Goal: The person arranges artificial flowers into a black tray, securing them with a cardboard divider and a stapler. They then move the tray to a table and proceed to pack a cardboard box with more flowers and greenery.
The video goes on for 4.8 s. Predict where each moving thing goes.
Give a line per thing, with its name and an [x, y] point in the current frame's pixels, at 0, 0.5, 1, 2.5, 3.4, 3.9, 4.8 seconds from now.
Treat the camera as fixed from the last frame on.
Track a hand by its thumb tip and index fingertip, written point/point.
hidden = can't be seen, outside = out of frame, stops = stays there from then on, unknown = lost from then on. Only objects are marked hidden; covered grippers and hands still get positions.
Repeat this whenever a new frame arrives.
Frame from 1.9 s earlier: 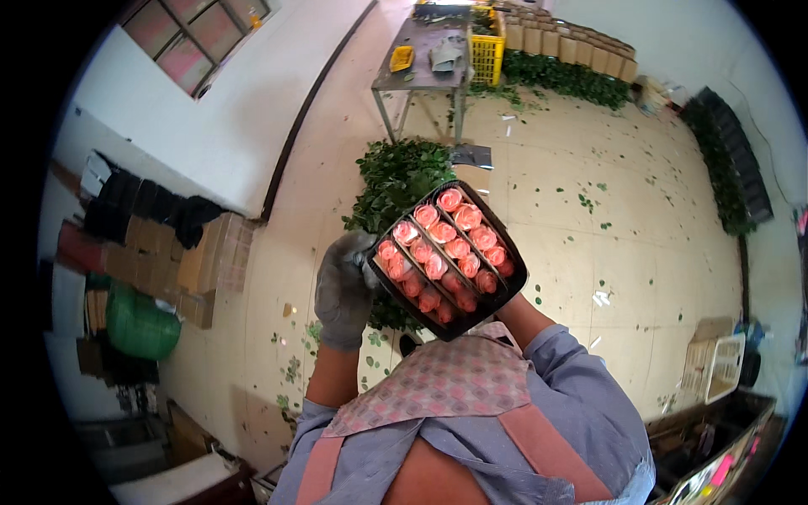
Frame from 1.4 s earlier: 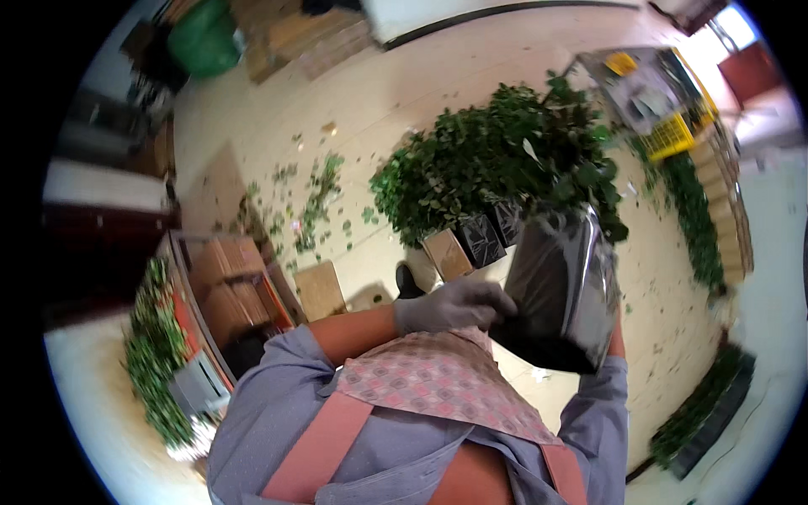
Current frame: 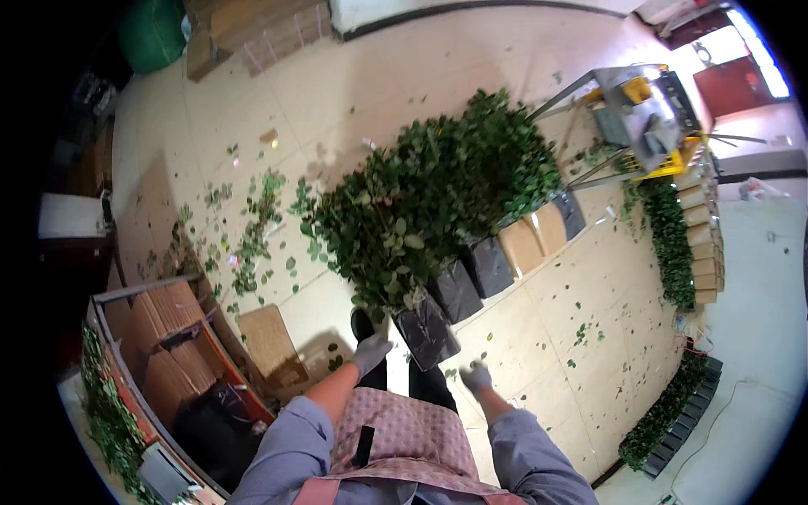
left hand: [392, 345]/[387, 344] [297, 379]/[298, 382] [304, 379]/[307, 380] [334, 427]/[343, 422] [270, 467]/[276, 459] [329, 446]/[340, 440] outside
right hand: [459, 370]/[474, 366] [401, 363]/[408, 360] [417, 394]/[424, 390] [233, 286]/[237, 282] [183, 378]/[179, 374] [193, 364]/[193, 365] [247, 484]/[256, 483]

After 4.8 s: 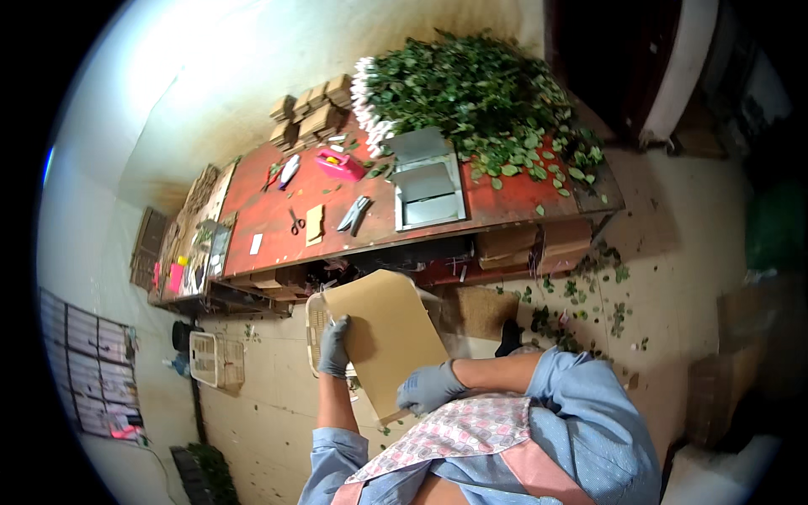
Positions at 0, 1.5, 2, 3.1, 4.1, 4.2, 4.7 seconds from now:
large brown cardboard sheet: [386, 338] [503, 140] [453, 141] [430, 168] [427, 207] [427, 207] [413, 181]
left hand: [344, 320]/[352, 313] [441, 264]/[438, 259] [439, 177]/[439, 165] [403, 215]/[408, 210] [397, 230]/[402, 220] [390, 231]/[397, 219] [400, 173]/[408, 171]
right hand: [418, 413]/[413, 410] [597, 96]/[591, 84] [474, 88]/[461, 82] [420, 193]/[415, 192] [416, 217]/[405, 203] [416, 217]/[404, 203] [413, 213]/[401, 198]

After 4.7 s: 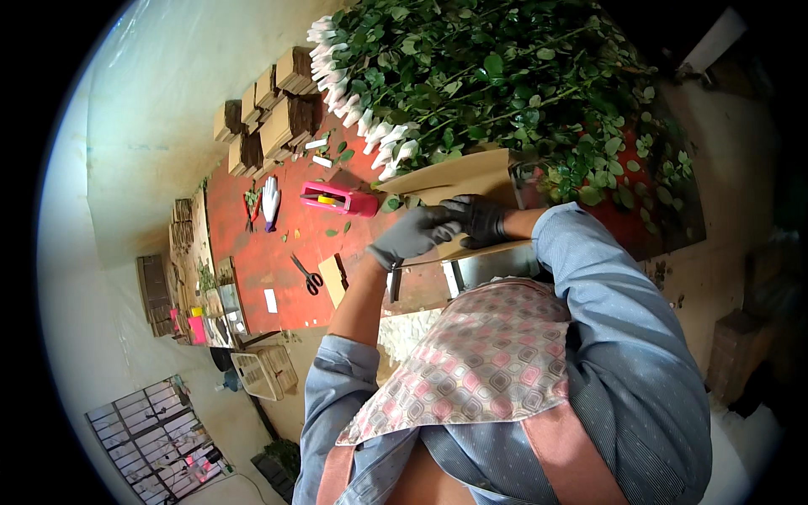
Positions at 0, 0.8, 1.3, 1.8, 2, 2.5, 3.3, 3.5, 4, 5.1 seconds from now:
large brown cardboard sheet: [462, 212] [473, 202] [482, 212] [479, 218] [478, 216] [474, 214] [472, 208] stops
small cardboard divider: [333, 279] [333, 279] [333, 279] [333, 279] [333, 279] [333, 279] [333, 279] [339, 274] [329, 278] [459, 221]
left hand: [453, 234]/[461, 218] [481, 218]/[486, 181] [457, 185]/[451, 175] [495, 173]/[495, 155] [500, 170]/[498, 157] [440, 194]/[421, 168] [349, 264]/[330, 267] [356, 282]/[329, 284] [342, 286]/[312, 286] [452, 241]/[452, 241]
right hand: [462, 242]/[442, 220] [461, 248]/[446, 230] [466, 249]/[446, 227] [463, 247]/[442, 223] [464, 247]/[443, 223] [464, 242]/[443, 220] [476, 239]/[455, 216] [477, 237]/[455, 214] [477, 236]/[455, 214] [471, 227]/[473, 224]

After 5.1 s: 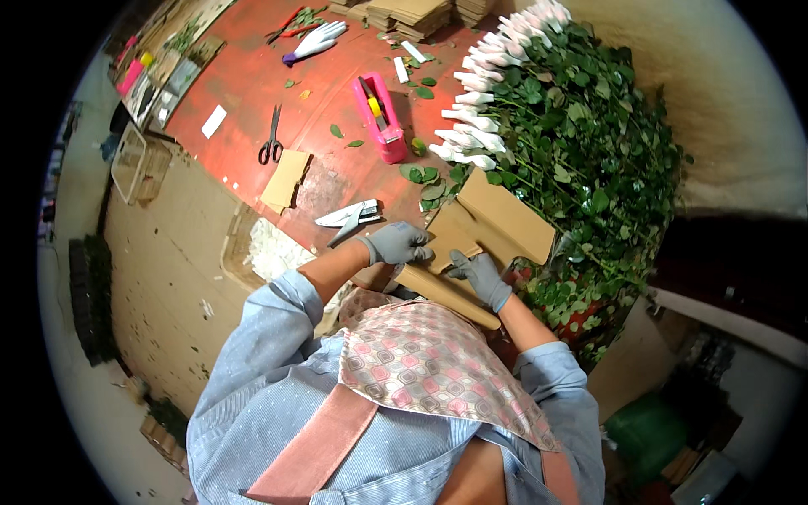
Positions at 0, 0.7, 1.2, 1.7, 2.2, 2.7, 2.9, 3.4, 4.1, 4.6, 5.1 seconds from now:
small cardboard divider: [448, 246] [445, 243] [450, 227] [445, 234] [446, 240] [448, 242] [449, 240] [449, 244] [451, 241] [460, 239] [460, 239]
leafy pink rose stem: hidden hidden hidden hidden hidden hidden hidden [595, 179] [647, 216] [501, 290] [522, 290]
white mesh bud sleeve: hidden hidden hidden hidden hidden hidden hidden [509, 128] [572, 143] [437, 235] [435, 234]
left hand: [428, 254]/[423, 250] [402, 263]/[414, 253] [430, 254]/[443, 248] [417, 255]/[436, 245] [419, 254]/[431, 249] [416, 259]/[436, 244] [414, 259]/[436, 243] [418, 253]/[435, 242] [419, 254]/[439, 239] [418, 256]/[431, 243] [415, 257]/[431, 245]
right hand: [449, 257]/[448, 252] [459, 242]/[464, 261] [459, 241]/[468, 219] [449, 238]/[453, 212] [467, 224]/[483, 198] [475, 214]/[478, 205] [525, 174]/[527, 165] [583, 175]/[586, 170] [640, 218]/[638, 206] [501, 291]/[498, 286] [446, 249]/[451, 243]

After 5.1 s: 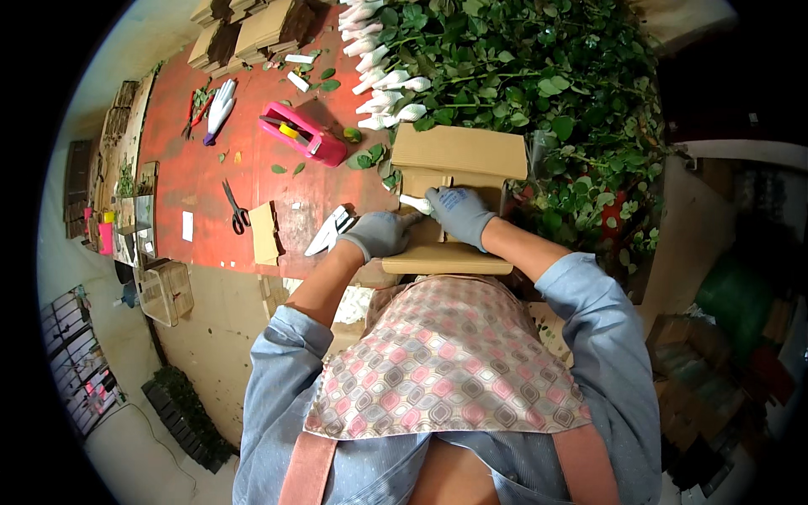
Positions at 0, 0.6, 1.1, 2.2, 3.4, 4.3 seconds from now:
leafy pink rose stem: [502, 223] [495, 241] [493, 240] [491, 250] stops
leafy pink rose stem: hidden hidden hidden [508, 67] [508, 214] [503, 230]
white mesh bud sleeve: [415, 203] [416, 237] hidden hidden hidden hidden
white mesh bud sleeve: hidden hidden hidden hidden [429, 199] [409, 225]
left hand: [408, 235]/[419, 215] [404, 238]/[398, 230] [301, 321]/[293, 315] [429, 266]/[428, 250] [426, 267]/[427, 248] [387, 225]/[389, 215]
right hand: [434, 211]/[436, 202] [437, 235]/[434, 232] [433, 235]/[430, 232] [506, 77]/[503, 67] [483, 207]/[480, 200] [434, 224]/[433, 220]

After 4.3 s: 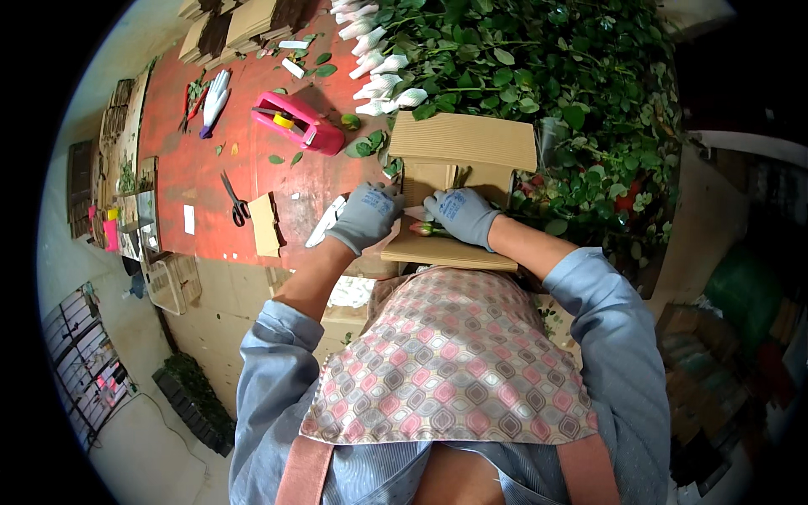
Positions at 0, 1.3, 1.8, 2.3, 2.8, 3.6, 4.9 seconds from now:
leafy pink rose stem: hidden [510, 30] outside [529, 188] [526, 189] [510, 202] [633, 206]
white mesh bud sleeve: [414, 212] [282, 257] stops
white mesh bud sleeve: hidden [391, 63] [369, 55] [428, 189] [424, 188] hidden hidden
left hand: [390, 215]/[392, 204] [429, 258]/[437, 226] [434, 255]/[441, 231] [432, 260]/[439, 231] [432, 264]/[438, 227] [357, 206]/[355, 200] [431, 265]/[439, 227]
right hand: [439, 214]/[438, 209] [506, 47]/[508, 27] outside [543, 212]/[541, 206] [453, 192]/[449, 183] [444, 198]/[439, 191] [648, 252]/[677, 240]

